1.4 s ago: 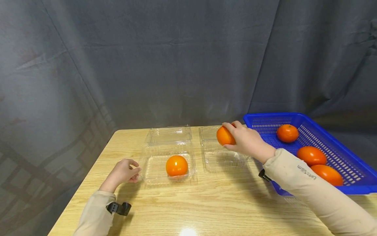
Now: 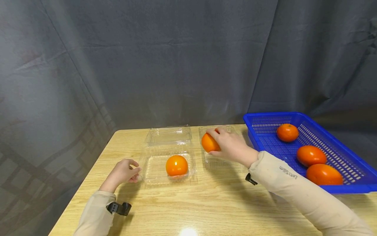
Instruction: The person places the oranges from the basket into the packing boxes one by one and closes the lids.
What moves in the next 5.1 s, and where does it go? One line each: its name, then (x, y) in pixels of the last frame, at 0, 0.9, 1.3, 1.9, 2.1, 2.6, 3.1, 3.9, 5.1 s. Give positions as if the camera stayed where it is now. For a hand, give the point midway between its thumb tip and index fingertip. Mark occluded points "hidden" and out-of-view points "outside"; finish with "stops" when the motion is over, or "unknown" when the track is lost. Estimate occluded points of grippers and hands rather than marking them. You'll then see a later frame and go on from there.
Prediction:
orange: (211, 142) (199, 146) (196, 146) (191, 149) (190, 150) (187, 152) (184, 154) (180, 161) (181, 164)
orange: (177, 167) (177, 167) (177, 167) (177, 167) (177, 167) (175, 166) (169, 167) (161, 168) (160, 168)
right hand: (210, 144) (198, 147) (193, 148) (190, 151) (188, 152) (184, 153) (181, 156) (178, 162) (179, 165)

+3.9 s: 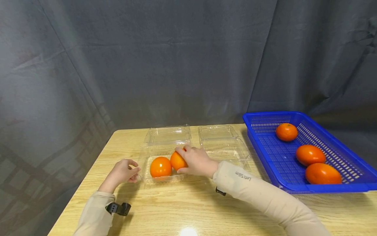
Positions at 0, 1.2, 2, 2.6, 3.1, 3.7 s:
right hand: (177, 162) (178, 165) (178, 164) (182, 162) (189, 158) (200, 146)

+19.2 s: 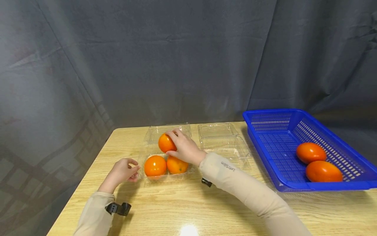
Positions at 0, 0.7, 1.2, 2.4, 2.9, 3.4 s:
orange: (168, 143) (168, 149) (168, 153) stops
left hand: (139, 169) (139, 168) (139, 169) (141, 151) (146, 142) (148, 140)
right hand: (166, 144) (168, 148) (168, 151) (180, 144) (188, 137) (188, 138)

